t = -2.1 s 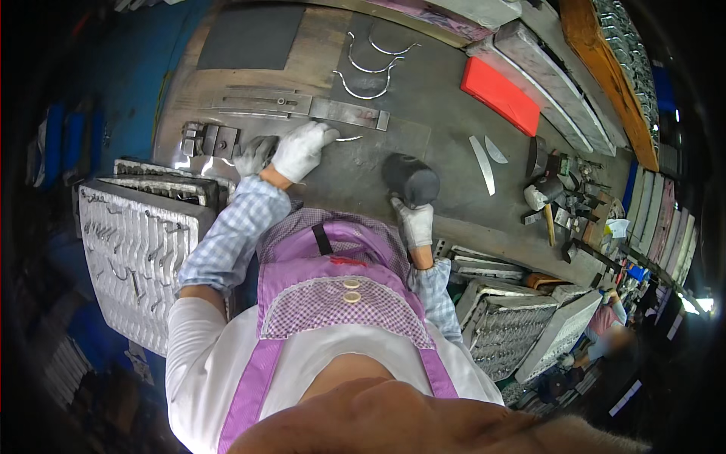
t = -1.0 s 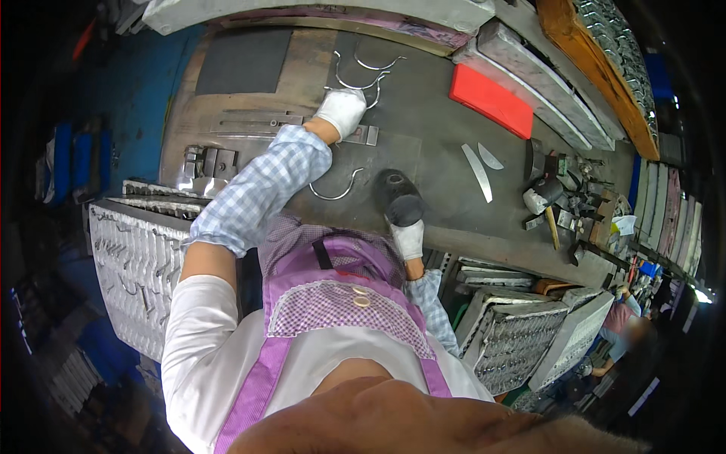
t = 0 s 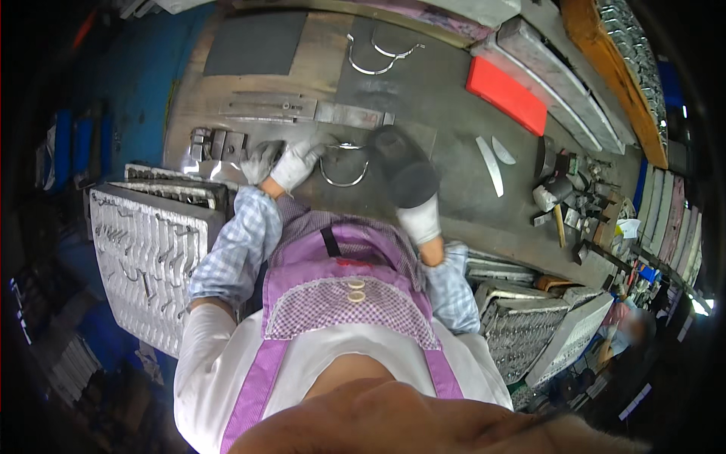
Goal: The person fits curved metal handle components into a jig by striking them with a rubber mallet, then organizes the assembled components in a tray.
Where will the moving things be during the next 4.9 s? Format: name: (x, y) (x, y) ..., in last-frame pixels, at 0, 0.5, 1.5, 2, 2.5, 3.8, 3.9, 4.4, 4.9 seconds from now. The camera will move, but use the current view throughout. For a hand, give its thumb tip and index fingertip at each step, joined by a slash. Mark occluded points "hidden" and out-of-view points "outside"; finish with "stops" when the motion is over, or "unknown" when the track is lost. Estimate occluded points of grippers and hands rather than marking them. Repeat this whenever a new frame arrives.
black rubber mallet: (402, 168) (413, 192) (434, 192) (416, 195) (438, 168) (417, 182) (416, 183) (427, 176) (436, 168)
curved metal handle: (344, 146) (352, 156) (343, 182) (343, 182) (343, 182) (343, 182) (343, 182) (343, 182) (330, 187)
curved metal handle: (369, 72) (369, 72) (345, 146) (351, 142) (342, 153) (348, 147) (349, 147) (349, 166) (329, 173)
left hand: (329, 154)/(336, 146) (331, 160)/(338, 157) (326, 149)/(331, 141) (336, 147)/(343, 145) (335, 141)/(339, 136) (328, 151)/(337, 146) (330, 150)/(337, 146) (341, 174)/(345, 164) (337, 180)/(322, 174)
right hand: (397, 202)/(399, 186) (394, 210)/(407, 198) (401, 206)/(405, 189) (403, 211)/(418, 202) (403, 200)/(415, 182) (401, 203)/(409, 198) (399, 206)/(408, 199) (420, 193)/(423, 187) (413, 187)/(409, 177)

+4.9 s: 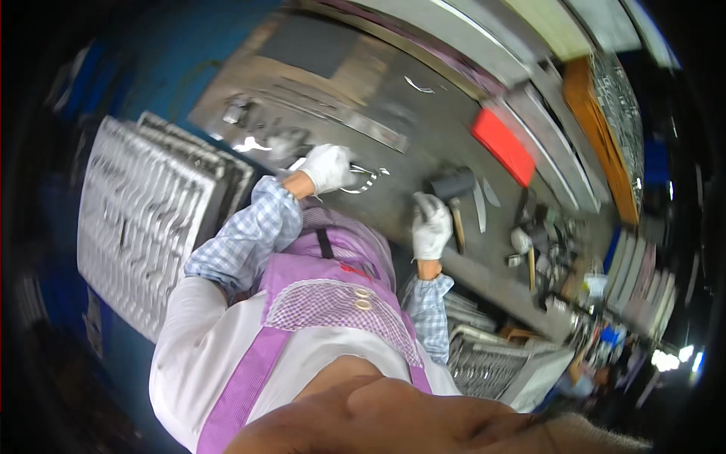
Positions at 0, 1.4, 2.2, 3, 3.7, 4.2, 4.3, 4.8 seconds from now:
curved metal handle: (417, 87) (417, 87) (417, 87) (417, 87) (433, 117) (459, 134) (464, 140) (376, 165)
left hand: (361, 178)/(348, 171) (122, 209)/(119, 206) (144, 127)/(139, 116) (138, 129)/(134, 131) (385, 81)/(379, 78) (429, 100)/(422, 82) (413, 113)/(414, 93) (359, 180)/(359, 171)
right hand: (418, 208)/(419, 197) (148, 134)/(147, 134) (274, 160)/(272, 153) (311, 182)/(312, 176) (432, 122)/(429, 117) (446, 145)/(449, 141) (449, 147)/(454, 143) (456, 211)/(472, 204)

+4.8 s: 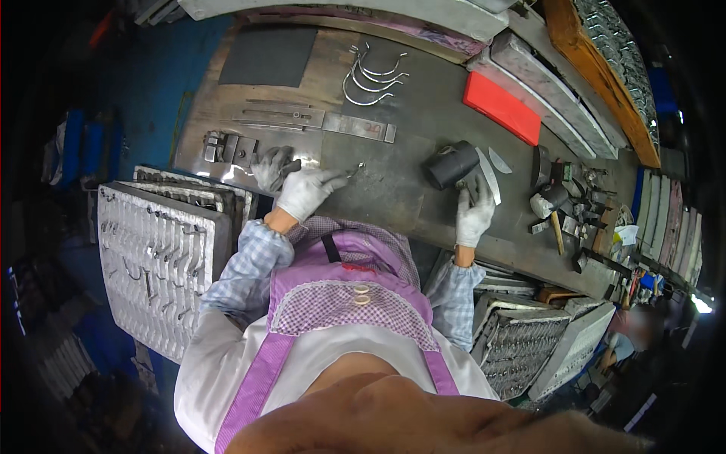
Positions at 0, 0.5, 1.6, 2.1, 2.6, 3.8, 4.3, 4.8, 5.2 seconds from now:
black rubber mallet: (451, 166) (415, 186) (414, 201) (414, 198) (413, 192) (417, 197) (419, 197) (443, 188) (427, 197)
curved metal handle: (347, 174) (355, 154) (355, 190) (371, 205) stops
curved metal handle: (362, 103) (362, 103) (362, 103) (367, 107) (355, 147) (355, 193) stops
curved metal handle: (369, 90) (369, 90) (369, 90) (369, 90) (369, 90) (372, 91) (364, 145) (352, 152) (356, 147)
left hand: (343, 187)/(341, 176) (342, 159)/(348, 154) (337, 166)/(344, 159) (349, 113)/(353, 101) (339, 158)/(346, 154) (352, 101)/(357, 92) (348, 145)/(355, 136) (331, 154)/(336, 150) (344, 152)/(352, 147)
right hand: (455, 188)/(471, 176) (402, 212)/(406, 213) (395, 222)/(413, 206) (393, 222)/(412, 205) (402, 215)/(406, 205) (400, 216)/(413, 203) (398, 216)/(416, 204) (401, 216)/(412, 194) (410, 222)/(425, 212)

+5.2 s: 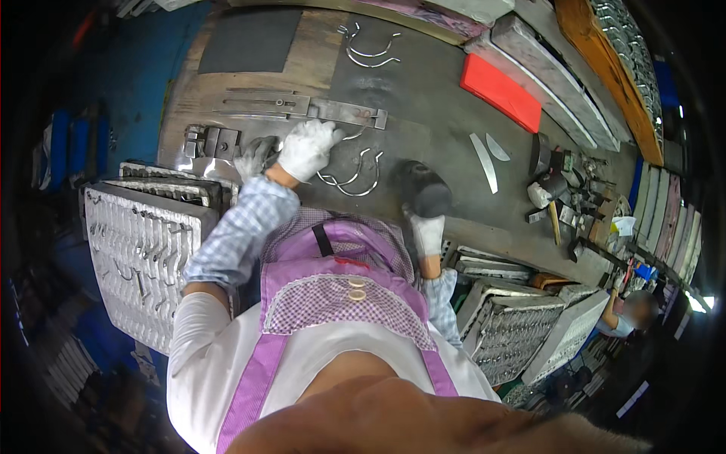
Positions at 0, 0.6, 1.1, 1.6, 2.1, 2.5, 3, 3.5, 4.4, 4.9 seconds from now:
black rubber mallet: (421, 190) (421, 178) (424, 191) (411, 194) (411, 194) (411, 192) (393, 167) (412, 189) (455, 168) (455, 168)
curved metal handle: (344, 137) (345, 134) (360, 142) (339, 186) (336, 187) (336, 187) (336, 187) (336, 187) hidden hidden
curved metal handle: (366, 66) (366, 66) (366, 66) (366, 66) (367, 73) (344, 142) (338, 143) (346, 140) (242, 196) hidden
left hand: (331, 143)/(339, 137) (323, 149)/(328, 147) (331, 151)/(345, 138) (331, 172)/(338, 166) (347, 75)/(345, 68) (328, 148)/(333, 144) (320, 151)/(324, 146) (333, 149)/(338, 146) (246, 201)/(236, 187) (116, 238)/(113, 236)
right hand: (403, 213)/(419, 202) (402, 203)/(408, 200) (401, 212)/(409, 199) (394, 212)/(404, 199) (391, 213)/(406, 199) (392, 212)/(411, 197) (384, 204)/(392, 184) (410, 209)/(416, 203) (327, 181)/(336, 149) (316, 153)/(317, 128)

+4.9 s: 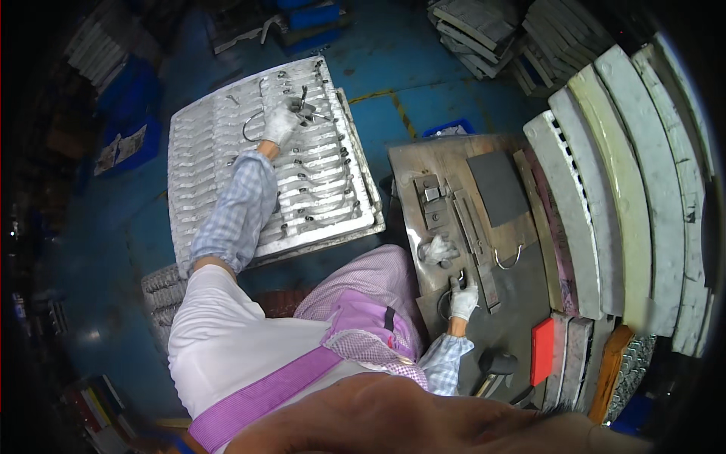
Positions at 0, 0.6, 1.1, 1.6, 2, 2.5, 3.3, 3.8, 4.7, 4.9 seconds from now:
left hand: (305, 116)/(302, 110) (295, 107)/(297, 108) (298, 106)/(299, 110) (302, 116)/(296, 122) (343, 156)/(337, 168) (314, 111)/(305, 113) (287, 88)/(288, 90) (328, 78)/(325, 72) (313, 65)/(313, 59) (319, 56)/(317, 51)
right hand: (450, 280)/(465, 270) (458, 277)/(467, 276) (473, 289)/(477, 283) (473, 281)/(475, 276) (435, 216)/(434, 207) (378, 207)/(380, 192) (471, 282)/(473, 276) (464, 295)/(469, 286) stops

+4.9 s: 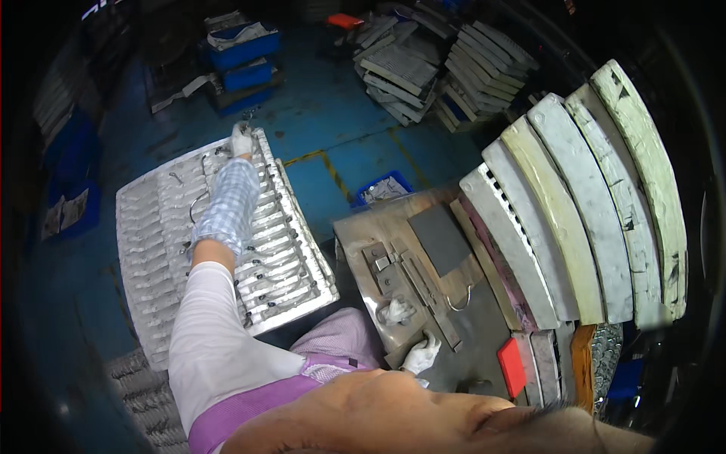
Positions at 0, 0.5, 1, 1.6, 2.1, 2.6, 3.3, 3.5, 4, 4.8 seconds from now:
black rubber mallet: (476, 388) (476, 388) (476, 388) (476, 388) (455, 388) (432, 387) (431, 390) (429, 391) (427, 392) (448, 390)
curved metal handle: (459, 308) (459, 308) (459, 308) (459, 308) (459, 308) (459, 308) (459, 308) (459, 308) (459, 296) (455, 339)
curved metal handle: hidden hidden hidden (471, 337) (453, 351) (441, 342) (439, 342) (437, 344) (427, 360) (427, 360)
bunch of curved metal handles: (245, 127) (297, 168) (490, 333) (470, 326) stops
left hand: (249, 128)/(247, 123) (308, 144)/(312, 139) (509, 334)/(510, 335) (466, 342)/(469, 336) (430, 340)/(442, 338) (425, 337)/(428, 337) (423, 339)/(426, 339) (421, 338)/(423, 339) (452, 304)/(451, 297) (439, 340)/(446, 339)
right hand: (426, 342)/(428, 333) (421, 339)/(425, 330) (425, 359)/(427, 352) (451, 377)/(455, 370) (441, 397)/(439, 396) (417, 394)/(418, 397) (415, 398)/(417, 400) (416, 396)/(423, 397) (419, 399)/(420, 397) (433, 396)/(436, 393)

